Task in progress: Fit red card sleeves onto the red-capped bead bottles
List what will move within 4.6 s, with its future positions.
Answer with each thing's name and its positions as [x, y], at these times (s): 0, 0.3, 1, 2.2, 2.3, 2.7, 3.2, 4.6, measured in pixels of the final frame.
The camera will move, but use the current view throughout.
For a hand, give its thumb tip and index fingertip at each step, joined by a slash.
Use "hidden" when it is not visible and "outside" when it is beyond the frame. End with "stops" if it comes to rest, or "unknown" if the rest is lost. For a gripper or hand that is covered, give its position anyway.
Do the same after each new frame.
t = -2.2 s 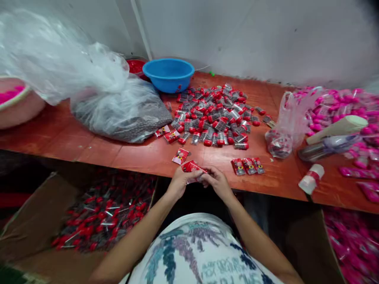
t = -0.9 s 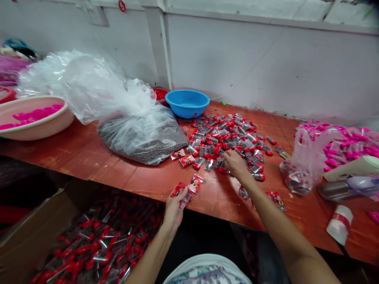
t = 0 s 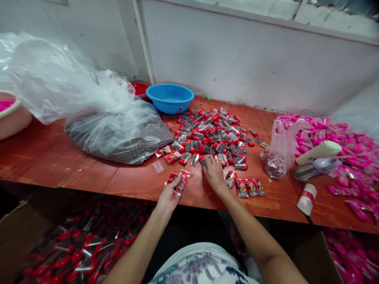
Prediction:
stack of red card sleeves: [176, 183] [184, 182] [194, 182] [199, 182] [199, 182] [201, 181] [201, 181] [207, 184]
red-capped bead bottle: [204, 160] [207, 175] [212, 186] [217, 186] [216, 186] [221, 186] [220, 188] [222, 190]
left hand: [181, 176]/[178, 175] [187, 173]/[185, 175] [198, 172]/[195, 173] [207, 177]/[203, 174] [207, 177]/[202, 174] [213, 182]/[206, 174] [214, 183]/[207, 177] [221, 189]/[213, 179]
right hand: [206, 165]/[205, 158] [208, 179]/[206, 170] [212, 193]/[212, 179] [216, 194]/[215, 180] [217, 195]/[215, 181] [223, 194]/[221, 181] [223, 196]/[221, 184] [222, 196]/[219, 185]

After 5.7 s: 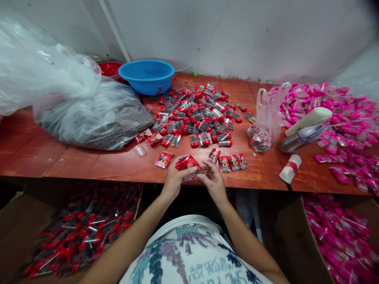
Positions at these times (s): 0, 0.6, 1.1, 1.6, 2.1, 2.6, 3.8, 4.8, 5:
stack of red card sleeves: [184, 167] [189, 173] [185, 168] [170, 168] [166, 168] [177, 170] [175, 170] stops
red-capped bead bottle: [200, 168] [213, 162] [230, 159] stops
red-capped bead bottle: [194, 141] [194, 141] [194, 141] [194, 141] [184, 163] [202, 170] [193, 171] stops
left hand: [195, 168]/[188, 157] [196, 171]/[195, 165] [192, 167]/[189, 162] [174, 163]/[172, 158] [170, 162]/[169, 158] [179, 165]/[177, 161] [178, 163]/[176, 160] [182, 164]/[177, 160] [183, 165]/[178, 160]
right hand: [199, 175]/[202, 163] [217, 167]/[218, 160] [194, 169]/[192, 162] [187, 150]/[184, 147] [187, 170]/[183, 163] [200, 173]/[202, 167] [192, 177]/[192, 167] [192, 176]/[193, 165] [191, 176]/[193, 163]

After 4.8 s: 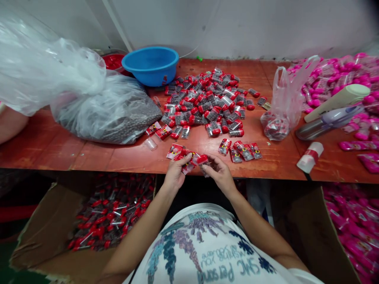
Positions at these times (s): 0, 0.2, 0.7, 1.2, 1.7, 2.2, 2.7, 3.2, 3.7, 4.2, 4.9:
stack of red card sleeves: [187, 162] [186, 160] [185, 157] [185, 157] [187, 158] [188, 158] [191, 158] [195, 160] [199, 162] [201, 160] [179, 159]
red-capped bead bottle: [204, 162] [203, 160] [203, 162] [203, 160] [204, 161] [205, 161] [205, 160] [206, 159] [210, 158] [251, 148] [254, 149]
left hand: [193, 155]/[188, 151] [194, 156]/[189, 151] [196, 157]/[190, 152] [202, 164]/[196, 152] [203, 165]/[197, 155] [203, 164]/[197, 152] [206, 163]/[202, 158] [210, 165]/[205, 155] [211, 162]/[209, 158] [205, 158]/[203, 154] [181, 150]/[180, 149]
right hand: [204, 167]/[204, 156] [204, 167]/[204, 154] [202, 168]/[202, 156] [202, 169]/[203, 156] [204, 167]/[203, 160] [205, 170]/[208, 155] [207, 167]/[206, 161] [208, 170]/[212, 150] [210, 167]/[211, 154] [241, 152]/[243, 145] [218, 132]/[209, 125]

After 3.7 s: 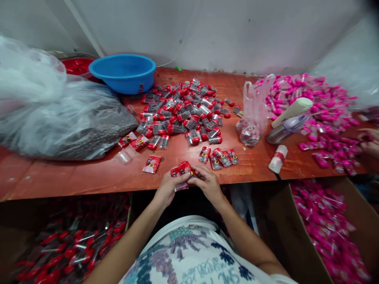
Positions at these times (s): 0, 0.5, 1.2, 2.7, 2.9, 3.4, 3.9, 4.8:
stack of red card sleeves: [178, 175] [180, 172] [156, 173] [152, 170] [153, 169] [156, 169] [158, 168] [166, 170]
red-capped bead bottle: [189, 170] [230, 155] stops
red-capped bead bottle: [190, 138] [190, 138] [189, 139] [175, 171] [178, 170] [180, 170] [180, 172] [183, 169]
left hand: [190, 174]/[188, 169] [184, 170]/[182, 165] [158, 163]/[157, 162] [166, 166]/[159, 165] [168, 168]/[162, 164] [173, 170]/[168, 165] [175, 170]/[170, 165] [180, 170]/[175, 161]
right hand: [190, 179]/[190, 165] [220, 161]/[221, 153] [198, 142]/[189, 134] [172, 177]/[171, 168] [174, 177]/[172, 167] [178, 175]/[176, 166] [179, 175]/[182, 163] [184, 178]/[183, 161]

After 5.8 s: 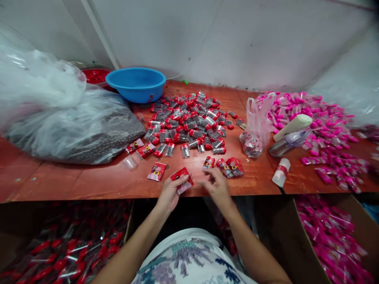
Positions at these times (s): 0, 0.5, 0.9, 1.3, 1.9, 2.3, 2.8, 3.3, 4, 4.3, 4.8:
stack of red card sleeves: [182, 180] [165, 179] [166, 183] [170, 182] [173, 182] [169, 181] [168, 179] [170, 178] [167, 178] [166, 178] [165, 174]
red-capped bead bottle: [193, 144] [193, 144] [191, 143] [195, 166] [195, 168] [195, 170] [189, 184] [186, 186] [184, 185] stops
left hand: [189, 176]/[186, 173] [171, 173]/[166, 171] [171, 177]/[168, 176] [175, 177]/[172, 176] [179, 177]/[175, 176] [174, 178]/[170, 175] [175, 174]/[169, 172] [175, 170]/[170, 171] [181, 175]/[174, 175] [183, 177]/[178, 176] [183, 179]/[177, 172]
right hand: [203, 178]/[203, 172] [192, 147]/[196, 139] [196, 145]/[193, 141] [197, 164]/[190, 164] [191, 173]/[186, 164] [190, 175]/[196, 160] [189, 184]/[191, 171] [186, 189]/[186, 176] [183, 189]/[185, 181] [185, 187]/[186, 178] [187, 190]/[187, 175]

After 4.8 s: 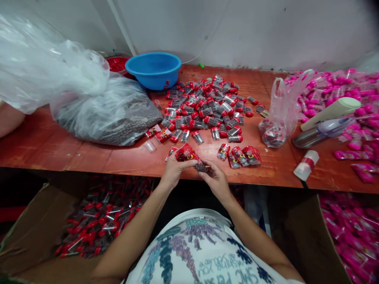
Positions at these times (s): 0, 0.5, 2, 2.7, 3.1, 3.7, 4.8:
stack of red card sleeves: [181, 156] [182, 157] [187, 160] [181, 163] [176, 164] [180, 162] [177, 156]
red-capped bead bottle: [199, 164] [203, 165] [216, 154] stops
red-capped bead bottle: [215, 133] [215, 133] [215, 133] [204, 143] [202, 144] [195, 161] [197, 162]
left hand: [198, 162]/[192, 156] [198, 163]/[194, 156] [194, 156]/[190, 153] [185, 158]/[181, 156] [180, 155]/[177, 153] [183, 152]/[180, 153] [192, 156]/[186, 154]
right hand: [201, 173]/[201, 159] [200, 175]/[201, 162] [199, 156]/[194, 149] [203, 146]/[205, 142] [203, 150]/[200, 145] [194, 167]/[193, 152] [195, 167]/[194, 154]

